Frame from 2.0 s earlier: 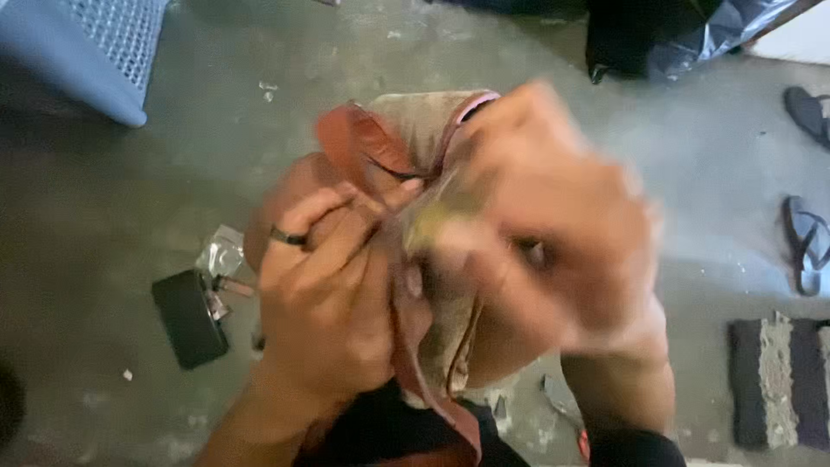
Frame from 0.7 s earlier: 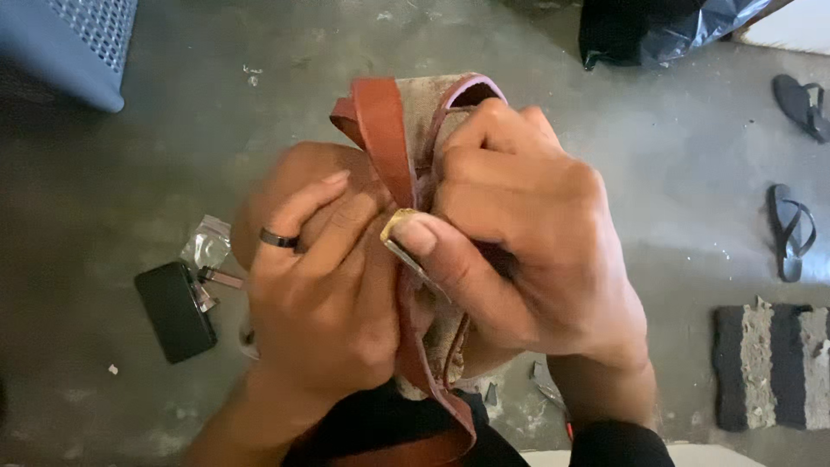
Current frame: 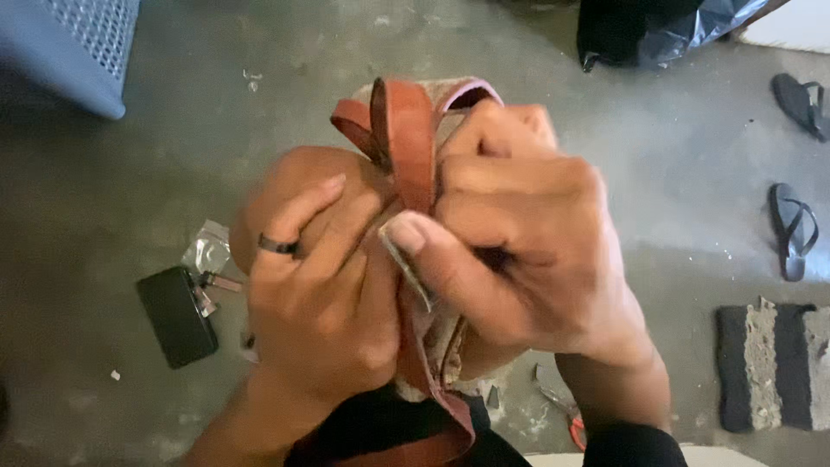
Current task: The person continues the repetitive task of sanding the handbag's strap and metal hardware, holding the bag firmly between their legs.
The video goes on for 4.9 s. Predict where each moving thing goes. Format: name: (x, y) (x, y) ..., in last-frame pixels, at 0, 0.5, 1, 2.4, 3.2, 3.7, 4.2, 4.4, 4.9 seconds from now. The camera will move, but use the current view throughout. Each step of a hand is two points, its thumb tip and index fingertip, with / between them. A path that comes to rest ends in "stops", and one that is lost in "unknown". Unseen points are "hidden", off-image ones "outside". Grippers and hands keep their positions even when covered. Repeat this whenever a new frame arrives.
folded grey and yellow sandpaper: (403, 263) (425, 167) (382, 261) (374, 260) (431, 193) (361, 111) (373, 98) (397, 183) (495, 211)
beige handbag with brown leather strap: (421, 197) (440, 246) (424, 200) (408, 208) (418, 269) (455, 266) (465, 265) (443, 311) (476, 280)
left hand: (378, 279)/(403, 243) (402, 274)/(409, 198) (382, 265)/(399, 209) (361, 294)/(376, 269) (381, 282)/(404, 231) (403, 280)/(439, 239) (265, 115)/(337, 137) (349, 100)/(370, 144) (373, 139)/(432, 174)
right hand: (394, 220)/(463, 269) (431, 124)/(540, 231) (389, 242)/(464, 296) (382, 247)/(449, 267) (432, 214)/(468, 238) (386, 106)/(436, 192) (397, 102)/(470, 188) (413, 211)/(452, 253) (479, 230)/(558, 187)

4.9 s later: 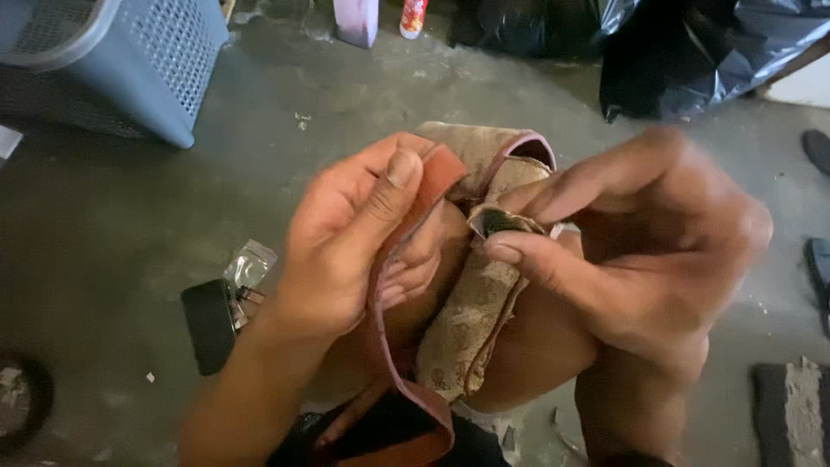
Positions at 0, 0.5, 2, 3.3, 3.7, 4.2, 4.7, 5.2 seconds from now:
folded grey and yellow sandpaper: (501, 223) (450, 293) (468, 279) (465, 297) (491, 277) (472, 300) (489, 264) (454, 328)
beige handbag with brown leather strap: (482, 272) (451, 256) (465, 255) (465, 258) (484, 248) (484, 249) (485, 239) (502, 174)
left hand: (412, 164)/(453, 193) (441, 171)/(470, 207) (492, 188)/(491, 217) (482, 186)/(466, 222) (495, 197)/(469, 232) (503, 187)/(471, 225) (479, 184)/(462, 216) (491, 189)/(467, 224)
right hand: (488, 238)/(549, 206) (482, 291)/(494, 270) (511, 237)/(513, 244) (508, 256)/(489, 253) (544, 254)/(528, 233) (519, 260)/(506, 257) (535, 217)/(533, 229) (479, 272)/(475, 289)

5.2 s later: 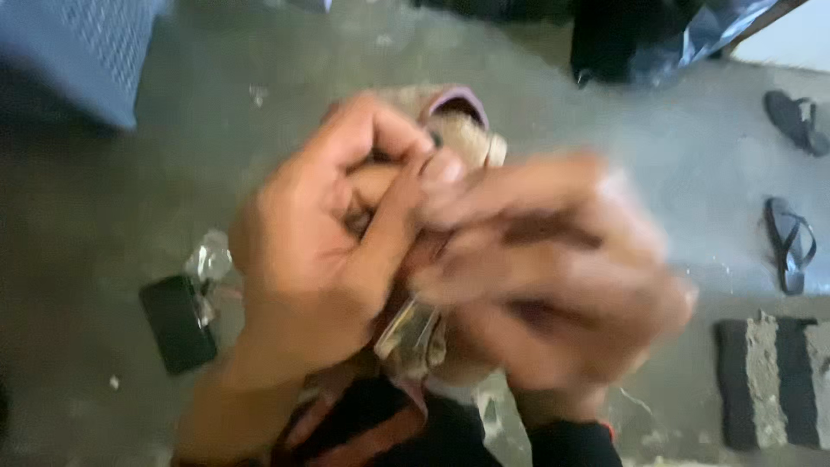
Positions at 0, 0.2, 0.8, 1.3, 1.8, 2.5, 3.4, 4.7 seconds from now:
folded grey and yellow sandpaper: (409, 330) (421, 303) (439, 313) (492, 191) (433, 309) (470, 226) (455, 256) (445, 291)
beige handbag with brown leather strap: (456, 143) (460, 138) (467, 226) (457, 237) (468, 223) (472, 183) (444, 215) (450, 208)
left hand: (444, 161)/(419, 204) (442, 159)/(428, 195) (468, 166)/(442, 214) (463, 144)/(433, 192) (453, 167)/(426, 205) (464, 145)/(432, 196) (386, 163)/(382, 159) (402, 183)/(393, 182)
right hand: (436, 261)/(431, 282) (448, 263)/(446, 252) (466, 252)/(471, 259) (477, 257)/(466, 251) (457, 248)/(457, 246) (462, 247)/(457, 245) (496, 243)/(507, 231) (445, 289)/(480, 240)

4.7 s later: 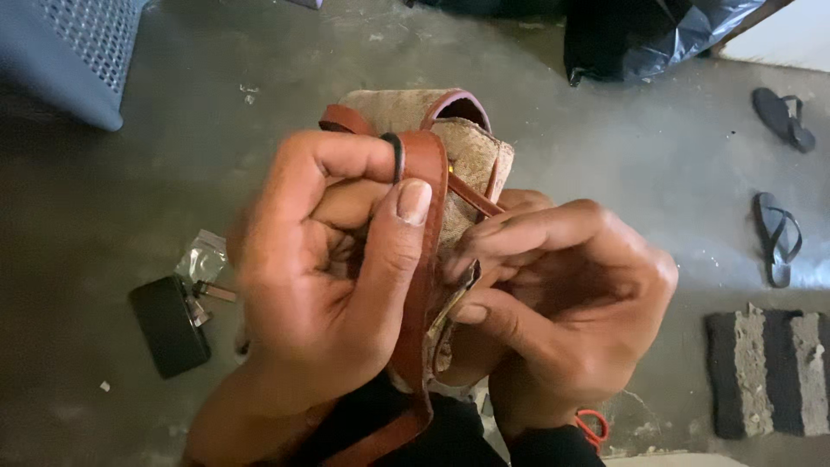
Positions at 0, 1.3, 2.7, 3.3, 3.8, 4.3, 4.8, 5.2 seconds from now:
folded grey and yellow sandpaper: (454, 298) (439, 274) (453, 257) (424, 309) (559, 233) (444, 281) (437, 262) (431, 294)
beige handbag with brown leather strap: (458, 214) (456, 196) (454, 193) (451, 202) (468, 220) (465, 204) (462, 185) (462, 197)
left hand: (410, 189)/(399, 187) (422, 211)/(416, 206) (418, 228)/(422, 219) (413, 221)/(419, 222) (410, 213)/(413, 228) (407, 200)/(402, 259) (423, 190)/(422, 231) (416, 195)/(417, 244)
right hand: (455, 296)/(488, 245) (454, 273)/(492, 312) (470, 252)/(497, 309) (432, 315)/(490, 339) (568, 246)/(518, 298) (457, 278)/(484, 324) (457, 246)/(520, 303) (438, 295)/(510, 318)

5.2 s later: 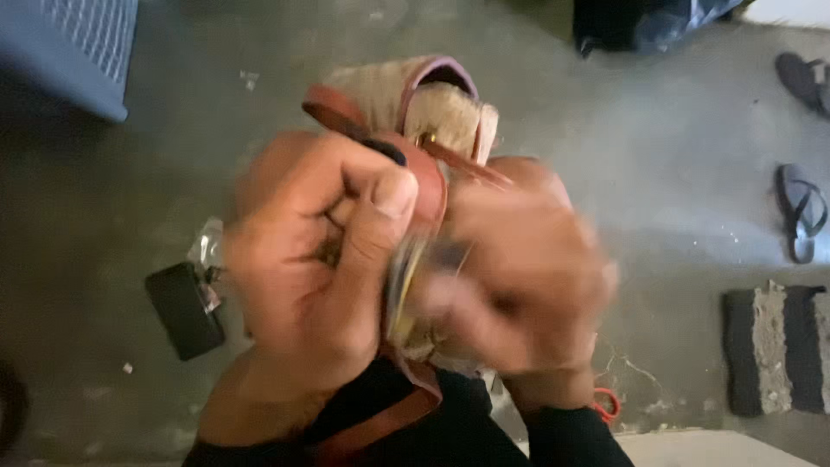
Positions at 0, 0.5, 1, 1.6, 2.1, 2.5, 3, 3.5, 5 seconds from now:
folded grey and yellow sandpaper: (414, 283) (421, 257) (421, 224) (586, 131) (393, 182) (259, 137) (244, 101) (301, 152) (318, 167)
beige handbag with brown leather strap: (438, 182) (443, 177) (454, 152) (452, 204) (437, 267) (383, 269) (328, 234) (362, 224) (358, 141)
left hand: (386, 180)/(397, 232) (372, 191)/(389, 232) (380, 164)/(383, 199) (384, 176)/(391, 212) (325, 155)/(321, 222) (207, 120)/(185, 181) (201, 298)/(226, 172) (235, 319)/(277, 217) (318, 260)/(310, 211)
right hand: (416, 283)/(497, 305) (436, 262)/(482, 291) (435, 222)/(495, 272) (634, 155)/(565, 197) (409, 178)/(459, 228) (262, 121)/(332, 157) (239, 89)/(337, 152) (308, 143)/(321, 135) (354, 189)/(331, 184)

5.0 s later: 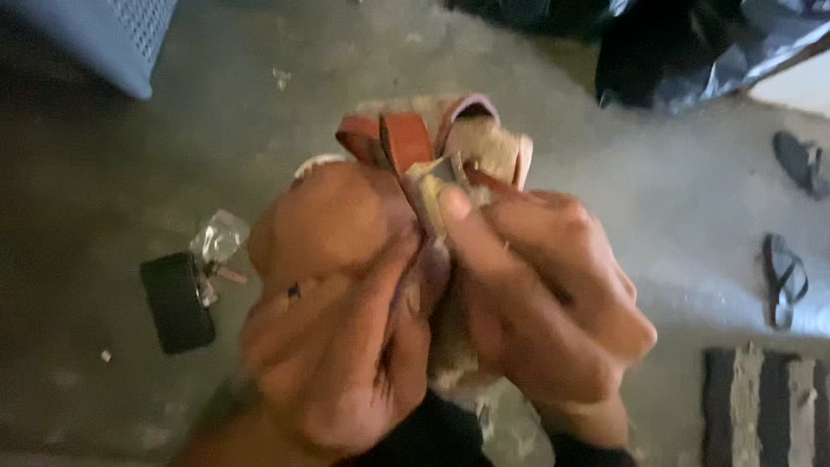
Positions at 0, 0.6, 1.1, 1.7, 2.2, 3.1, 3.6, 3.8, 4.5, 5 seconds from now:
folded grey and yellow sandpaper: (436, 192) (411, 229) (556, 186) (467, 286) (399, 291) (395, 238) (373, 277) (381, 250) (406, 207) (388, 250)
beige handbag with brown leather strap: (472, 169) (467, 208) (475, 221) (471, 216) (473, 219) (463, 179) (463, 189) (466, 185) (463, 150) (468, 196)
left hand: (414, 286)/(404, 231) (398, 298)/(385, 261) (389, 294)/(375, 229) (417, 324)/(407, 272) (398, 327)/(389, 307) (395, 316)/(380, 284) (398, 313)/(381, 291) (401, 314)/(385, 281) (394, 310)/(381, 270) (391, 313)/(370, 279)
right hand: (472, 220)/(446, 211) (421, 247)/(406, 263) (569, 216)/(589, 191) (465, 293)/(481, 293) (404, 275)/(408, 318) (564, 387)/(448, 297) (396, 290)/(384, 282) (404, 296)/(392, 270) (427, 299)/(414, 275) (439, 305)/(399, 295)

